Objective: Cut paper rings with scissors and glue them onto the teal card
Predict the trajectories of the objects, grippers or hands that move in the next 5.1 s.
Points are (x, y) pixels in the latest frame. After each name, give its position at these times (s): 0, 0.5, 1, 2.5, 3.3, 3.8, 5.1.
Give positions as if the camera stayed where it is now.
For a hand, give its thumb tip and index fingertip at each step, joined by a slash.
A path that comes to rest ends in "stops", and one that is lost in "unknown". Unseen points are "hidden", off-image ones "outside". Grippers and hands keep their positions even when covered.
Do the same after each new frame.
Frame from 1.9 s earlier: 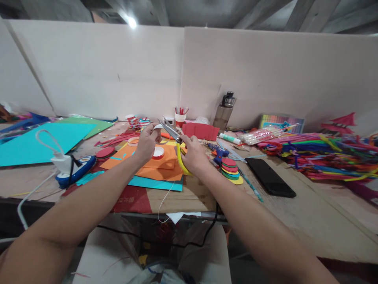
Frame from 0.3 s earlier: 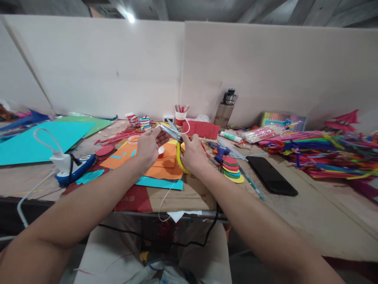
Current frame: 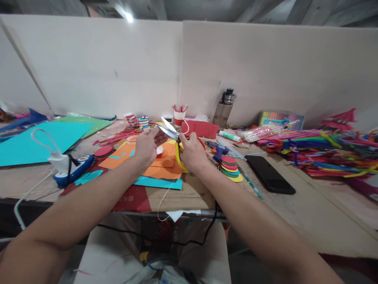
thin white paper rim strip: (187, 126) (191, 122) (190, 124) (189, 127) (183, 130) (178, 129) (179, 129)

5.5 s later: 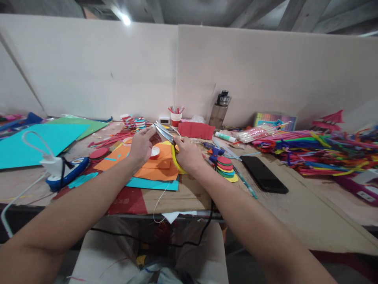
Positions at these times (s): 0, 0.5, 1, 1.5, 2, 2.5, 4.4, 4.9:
yellow and red handled scissors: (173, 142) (173, 142) (173, 141) (173, 142) (178, 140) (182, 139) (182, 161) (182, 161)
white paper ring: (155, 129) (155, 129) (157, 130) (158, 130) (159, 131) (151, 127) (154, 133) (147, 126)
thin white paper rim strip: (175, 130) hidden hidden hidden hidden hidden (182, 127) (178, 160)
left hand: (158, 128)/(157, 129) (157, 127)/(156, 129) (161, 130)/(160, 132) (160, 130)/(159, 131) (158, 130)/(160, 130) (149, 123)/(150, 125) (157, 127)/(155, 135) (152, 129)/(151, 126)
right hand: (178, 149)/(175, 141) (179, 149)/(175, 141) (178, 149)/(175, 138) (179, 148)/(174, 137) (175, 145)/(175, 140) (177, 142)/(179, 141) (186, 138)/(186, 137) (169, 153)/(170, 155)

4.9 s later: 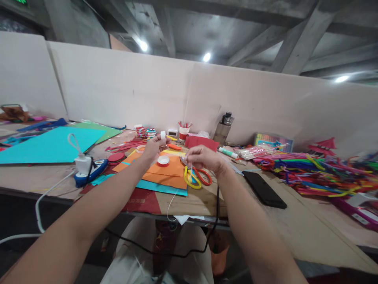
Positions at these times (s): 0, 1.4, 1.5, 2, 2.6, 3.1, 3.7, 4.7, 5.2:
yellow and red handled scissors: (192, 171) (192, 171) (192, 171) (190, 170) (190, 161) (192, 146) (190, 147) (190, 147) (182, 154)
white paper ring: (163, 137) (174, 150) (172, 147) (170, 146) (166, 144) (171, 146) (177, 151) (170, 144) (164, 140)
left hand: (168, 140)/(166, 137) (182, 148)/(177, 151) (180, 145)/(174, 149) (175, 143)/(171, 145) (173, 141)/(170, 142) (178, 143)/(175, 147) (184, 148)/(180, 153) (177, 141)/(173, 144) (168, 135)/(166, 136)
right hand: (185, 161)/(184, 164) (181, 150)/(183, 159) (186, 149)/(189, 158) (191, 177)/(196, 173) (189, 167)/(192, 164) (184, 152)/(186, 143) (180, 152)/(186, 147) (182, 147)/(181, 145) (174, 156)/(177, 158)

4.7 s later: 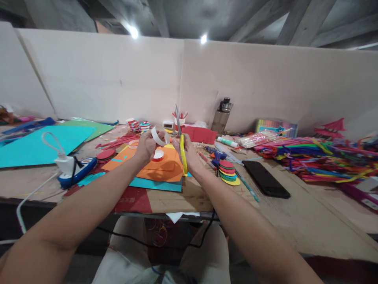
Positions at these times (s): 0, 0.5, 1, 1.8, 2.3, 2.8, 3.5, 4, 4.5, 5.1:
yellow and red handled scissors: (181, 138) (173, 147) stops
white paper ring: (159, 136) (153, 133) (154, 131) (153, 129) stops
left hand: (167, 133)/(163, 136) (157, 126)/(156, 128) (160, 129)/(157, 130) (160, 129)/(157, 130) (160, 128)/(156, 130) (162, 129)/(157, 131) (158, 127)/(155, 129) (159, 130)/(157, 129) (156, 125)/(152, 128) (159, 129)/(157, 130)
right hand: (171, 139)/(173, 137) (164, 150)/(169, 151) stops

